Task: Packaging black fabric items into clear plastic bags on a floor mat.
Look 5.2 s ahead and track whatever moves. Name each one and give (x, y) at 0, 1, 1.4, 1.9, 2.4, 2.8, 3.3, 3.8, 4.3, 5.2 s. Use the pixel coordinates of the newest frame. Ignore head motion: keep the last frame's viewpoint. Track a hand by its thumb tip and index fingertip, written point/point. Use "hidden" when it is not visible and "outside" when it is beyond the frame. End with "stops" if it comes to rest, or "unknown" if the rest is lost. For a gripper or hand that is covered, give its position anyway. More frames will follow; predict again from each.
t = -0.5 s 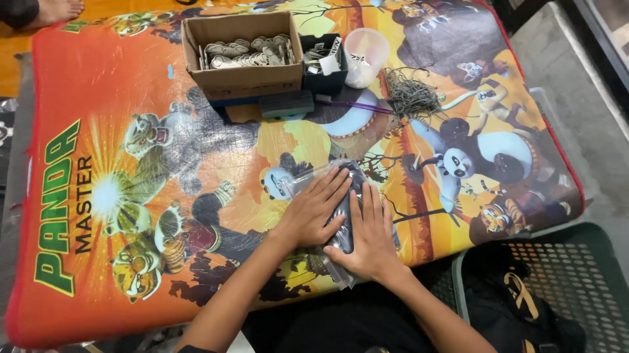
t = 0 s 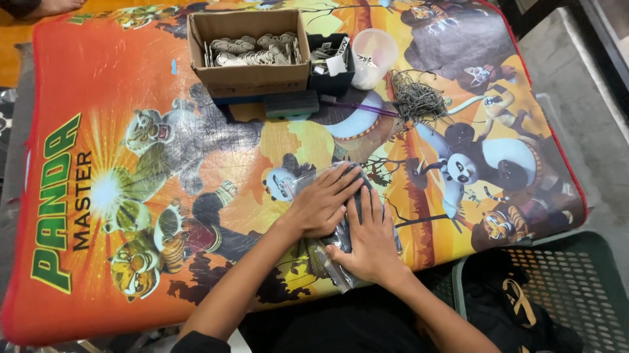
black printed pouch in a clear plastic bag: (346, 222) (342, 222) (352, 237) (352, 236) (354, 235) (353, 234) (354, 234) (347, 227) (383, 224) outside
left hand: (343, 210)/(364, 178) (338, 247)/(348, 224) (331, 253)/(342, 232) (330, 251)/(342, 229) (330, 251)/(342, 229) (331, 250)/(343, 229) (330, 252)/(343, 230) (305, 232)/(289, 218) (314, 245)/(291, 224) outside
right hand: (325, 252)/(349, 199) (348, 245)/(361, 212) (286, 193)/(290, 182) (284, 189)/(291, 188) (290, 195)/(295, 192) (294, 199)/(296, 193) (296, 204)/(297, 198) (318, 278)/(338, 206) (451, 232)/(436, 213) outside/(220, 343)

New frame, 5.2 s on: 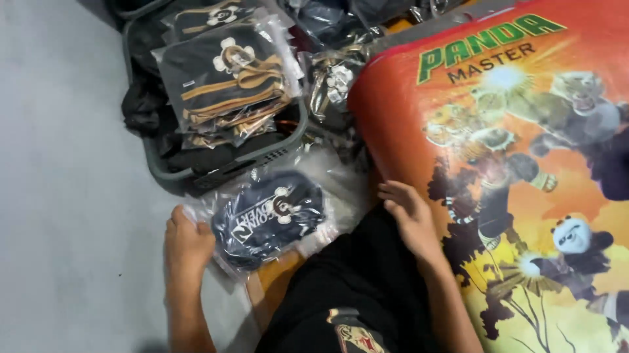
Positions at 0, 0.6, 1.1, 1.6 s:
black printed pouch in a clear plastic bag: (267, 217) (227, 243) (230, 236) (214, 216)
left hand: (201, 220)/(186, 208) (220, 262)/(224, 270) (225, 268)/(224, 276) (200, 256)/(196, 222)
right hand: (387, 203)/(386, 182) (357, 217)/(353, 210) (266, 216)/(270, 211) (276, 200)/(273, 197)

